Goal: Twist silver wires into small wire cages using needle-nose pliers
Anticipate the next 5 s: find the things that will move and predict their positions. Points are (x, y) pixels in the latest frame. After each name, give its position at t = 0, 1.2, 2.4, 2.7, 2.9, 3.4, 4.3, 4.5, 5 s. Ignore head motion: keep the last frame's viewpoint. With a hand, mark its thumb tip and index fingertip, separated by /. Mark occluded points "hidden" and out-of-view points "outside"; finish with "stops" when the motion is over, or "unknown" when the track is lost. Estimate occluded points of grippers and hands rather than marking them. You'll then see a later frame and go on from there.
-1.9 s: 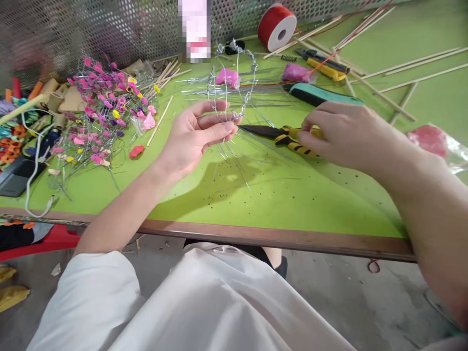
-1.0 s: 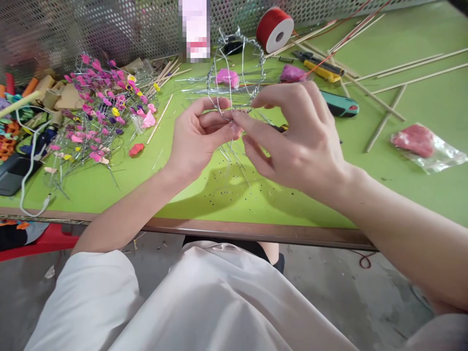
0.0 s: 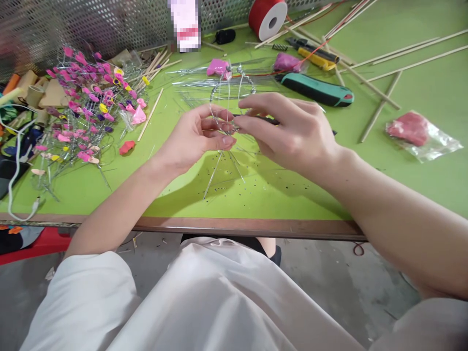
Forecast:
silver wire cage: (232, 100) (243, 80) (241, 78) (242, 78) (249, 74) (269, 91) (262, 77) (255, 81) (252, 81)
left hand: (242, 142)/(227, 121) (249, 127)/(231, 114) (239, 123)/(230, 117) (241, 123)/(229, 117) (244, 129)/(231, 118) (236, 126)/(224, 114) (247, 132)/(237, 115) (245, 129)/(238, 117) (237, 122)/(232, 114)
right hand: (251, 123)/(229, 127) (245, 117)/(233, 120) (245, 119)/(231, 124) (247, 117)/(234, 128) (243, 113)/(240, 117) (274, 64)/(282, 89) (285, 55)/(289, 64) (278, 56)/(282, 69) (257, 64)/(264, 85)

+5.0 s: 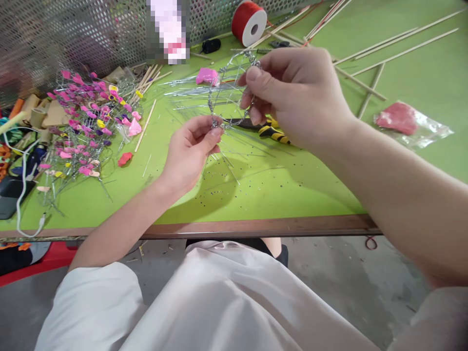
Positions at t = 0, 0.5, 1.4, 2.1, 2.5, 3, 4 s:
silver wire cage: (233, 91) (228, 83) (235, 79) (233, 87) (235, 86) (235, 85) (235, 80)
left hand: (225, 128)/(219, 122) (221, 124)/(215, 116) (227, 133)/(219, 117) (230, 136)/(221, 122) (235, 135)/(223, 124) stops
right hand: (236, 75)/(244, 94) (220, 106)/(233, 112) (224, 126)/(236, 115) (217, 128)/(233, 126) (213, 120)/(237, 125) (217, 124)/(235, 124) (217, 124)/(235, 116)

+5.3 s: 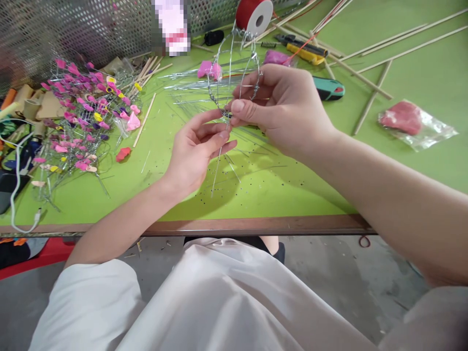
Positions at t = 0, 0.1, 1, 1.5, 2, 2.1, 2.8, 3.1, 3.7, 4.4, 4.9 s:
silver wire cage: (234, 76) (234, 77) (234, 77) (223, 77) (236, 76) (237, 77) (230, 81) (232, 81) (229, 80) (227, 80) (225, 87)
left hand: (230, 133)/(223, 116) (229, 132)/(223, 116) (227, 130)/(222, 116) (227, 123)/(213, 120) (232, 123)/(217, 105) (232, 123)/(216, 104) (224, 125)/(222, 114) (225, 124)/(222, 113) (227, 122)/(220, 114) (229, 117)/(219, 106) (230, 120)/(219, 110)
right hand: (221, 115)/(240, 101) (218, 124)/(240, 102) (214, 137)/(230, 122) (214, 128)/(228, 118) (216, 128)/(224, 116) (216, 125)/(223, 115) (212, 132)/(223, 118) (215, 132)/(222, 118) (213, 136)/(229, 122) (218, 126)/(223, 123) (222, 129)/(226, 132)

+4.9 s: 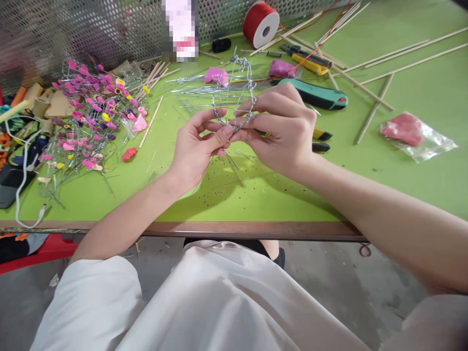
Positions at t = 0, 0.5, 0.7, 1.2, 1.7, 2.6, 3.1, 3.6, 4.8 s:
silver wire cage: (234, 94) (237, 95) (238, 93) (238, 89) (242, 85) (220, 116) (228, 112) (233, 110) (228, 110)
left hand: (236, 125)/(227, 115) (240, 128)/(225, 115) (240, 127)/(226, 114) (238, 127)/(233, 100) (238, 139)/(234, 100) (237, 135)/(225, 105) (235, 138)/(231, 114) (224, 143)/(231, 112) (235, 144)/(226, 114)
right hand: (229, 133)/(233, 136) (232, 128)/(232, 142) (230, 129)/(234, 142) (233, 126)/(227, 134) (237, 122)/(230, 130) (229, 132)/(223, 140) (234, 131)/(229, 137) (235, 133)/(227, 132) (221, 130)/(231, 132)

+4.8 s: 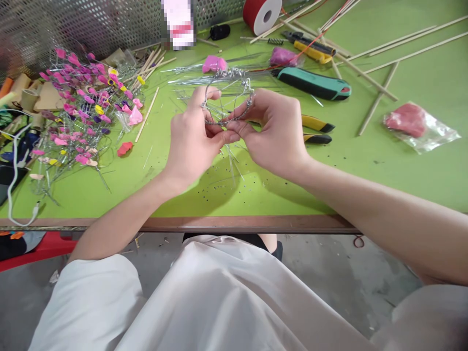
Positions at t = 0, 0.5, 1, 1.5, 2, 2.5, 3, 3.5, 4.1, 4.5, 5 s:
silver wire cage: (227, 100) (227, 101) (239, 91) (232, 95) (231, 90) (235, 80) (232, 89) (231, 94) (222, 95) (226, 92) (220, 91)
left hand: (234, 137)/(225, 105) (237, 134)/(223, 106) (243, 128)/(227, 127) (232, 130)/(238, 115) (227, 132)/(226, 125) (226, 130)/(220, 119) (220, 137)/(226, 110) (231, 133)/(227, 107) (226, 135)/(221, 124) (234, 129)/(218, 123) (231, 125)/(218, 123)
right hand: (220, 122)/(230, 124) (223, 126)/(234, 126) (230, 122)/(237, 119) (231, 123)/(229, 118) (226, 122)/(228, 118) (225, 122)/(235, 116) (219, 125)/(231, 120) (223, 126)/(230, 122) (220, 130)/(227, 125) (217, 129)/(226, 120) (225, 120)/(225, 119)

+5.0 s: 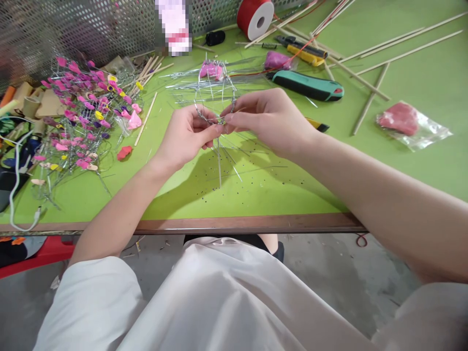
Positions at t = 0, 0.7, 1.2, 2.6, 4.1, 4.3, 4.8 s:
silver wire cage: (216, 96) (223, 114) (220, 117) (224, 118) (232, 114) stops
left hand: (228, 128)/(214, 126) (230, 138)/(223, 140) (243, 134)/(227, 133) (246, 142)/(223, 116) (253, 155)/(229, 122) (252, 140)/(227, 118) (248, 140)/(230, 120)
right hand: (221, 123)/(221, 122) (220, 142)/(229, 139) (227, 129)/(222, 133) (235, 138)/(230, 140) (234, 126)/(242, 126) (238, 127)/(234, 131) (236, 135)/(221, 130)

